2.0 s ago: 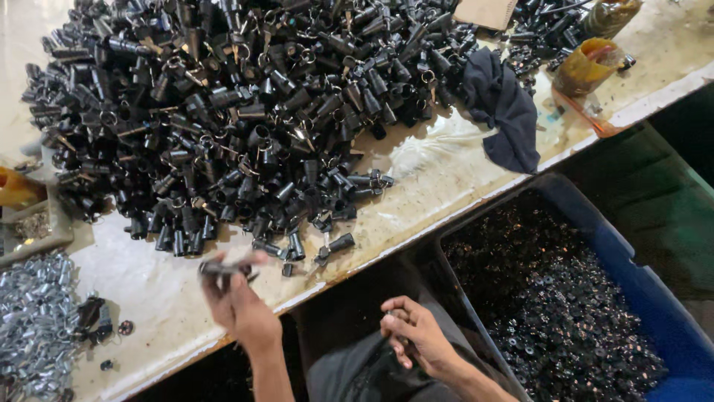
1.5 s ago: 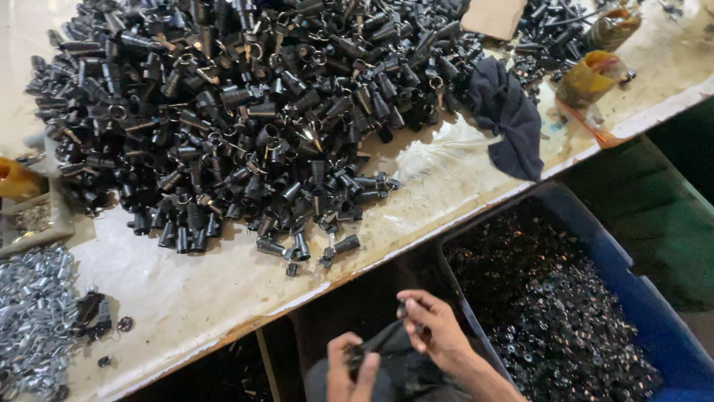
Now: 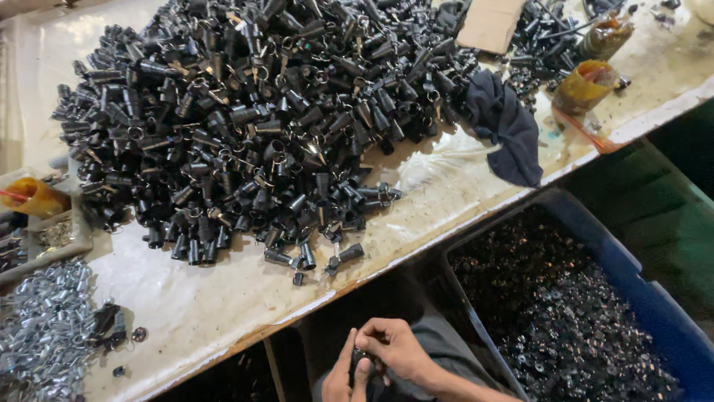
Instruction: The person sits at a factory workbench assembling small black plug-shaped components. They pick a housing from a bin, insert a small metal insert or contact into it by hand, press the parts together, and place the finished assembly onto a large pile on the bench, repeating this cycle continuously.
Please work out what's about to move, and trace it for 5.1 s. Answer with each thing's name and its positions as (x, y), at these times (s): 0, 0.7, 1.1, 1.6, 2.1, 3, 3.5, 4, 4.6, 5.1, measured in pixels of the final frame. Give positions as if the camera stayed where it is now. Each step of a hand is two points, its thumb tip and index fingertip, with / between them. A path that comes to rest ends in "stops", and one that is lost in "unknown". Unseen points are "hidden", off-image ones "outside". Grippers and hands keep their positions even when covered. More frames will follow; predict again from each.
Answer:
black lock housing with keys: (279, 258) (279, 258) (279, 258) (291, 269) (282, 386) (376, 366) hidden hidden hidden hidden
black lock housing with keys: (351, 254) (351, 254) (351, 254) (351, 254) (351, 254) (351, 254) (351, 254) (329, 259) (317, 270) (427, 379)
black lock housing with keys: (307, 256) (307, 256) (307, 256) (307, 256) (307, 256) (307, 256) (307, 256) (300, 268) (296, 264) (293, 260)
small round contact insert: hidden (386, 337) (389, 349) (384, 345) (403, 318) (379, 358) hidden hidden hidden hidden
left hand: (365, 358)/(353, 331) (281, 361)/(282, 350) (268, 266)/(256, 236) (284, 284)/(278, 260) (307, 395)/(284, 368) (385, 362)/(371, 324) (306, 358)/(304, 356) (319, 270)/(310, 259) (326, 273)/(314, 255) (435, 380)/(434, 360)
right hand: (355, 339)/(357, 346) (381, 330)/(373, 326) (378, 351)/(370, 340) (378, 340)/(373, 333) (402, 317)/(398, 307) (379, 355)/(381, 351) (472, 293)/(484, 291) (461, 313)/(484, 318) (465, 304)/(475, 307) (465, 293)/(466, 293)

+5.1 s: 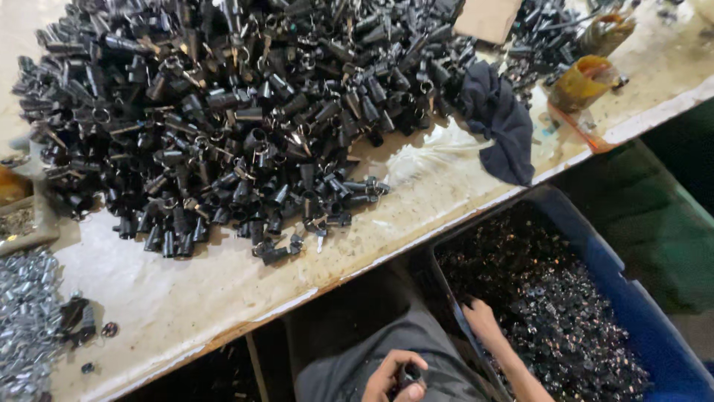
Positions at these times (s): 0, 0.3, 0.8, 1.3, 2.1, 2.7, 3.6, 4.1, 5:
black lock housing with keys: (408, 375) (358, 341) (365, 349) (356, 351) (353, 362) (351, 367) (356, 355) (340, 364) hidden
handful of black contact inserts: hidden (480, 303) (412, 351) (398, 364) (384, 355) (373, 349) (382, 337) (395, 350) (384, 364)
left hand: (417, 378)/(416, 356) (371, 352)/(371, 331) (374, 352)/(369, 332) (364, 359)/(354, 330) (361, 357)/(353, 328) (358, 364)/(355, 338) (363, 363)/(362, 331) (349, 359)/(343, 338) (320, 365)/(323, 354)
right hand: (450, 288)/(451, 288) (470, 269)/(458, 263) (401, 321)/(390, 318) (376, 341)/(369, 337) (353, 354)/(358, 350) (349, 358)/(359, 353) (363, 336)/(362, 318) (372, 327)/(366, 317) (362, 334)/(356, 339)

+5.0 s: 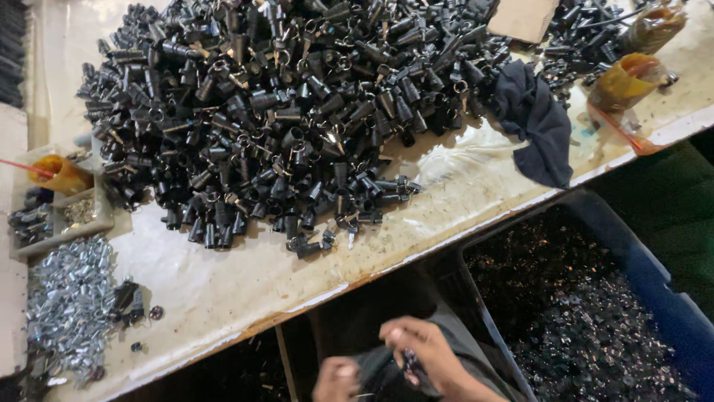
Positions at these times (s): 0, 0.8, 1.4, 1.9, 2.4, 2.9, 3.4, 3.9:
black lock housing with keys: (308, 250) (310, 258) (304, 283) (375, 356) (367, 366) (378, 363) (365, 358) (353, 353)
black lock housing with keys: (291, 227) (291, 227) (269, 257) stops
handful of black contact inserts: (412, 363) (443, 352) (442, 347) (437, 337) (414, 383) (409, 365) (407, 377) hidden
left hand: (347, 361)/(350, 352) (326, 262)/(316, 246) (309, 284)/(299, 269) (382, 372)/(378, 343) (374, 368)/(368, 345) (385, 360)/(376, 331) (284, 351)/(288, 356) (338, 335)/(348, 337)
right hand: (390, 332)/(384, 337) (422, 311)/(409, 311) (420, 310)/(410, 301) (423, 306)/(413, 294) (391, 349)/(387, 349) (380, 353)/(383, 349) (379, 358)/(370, 358) (363, 361)/(366, 354)

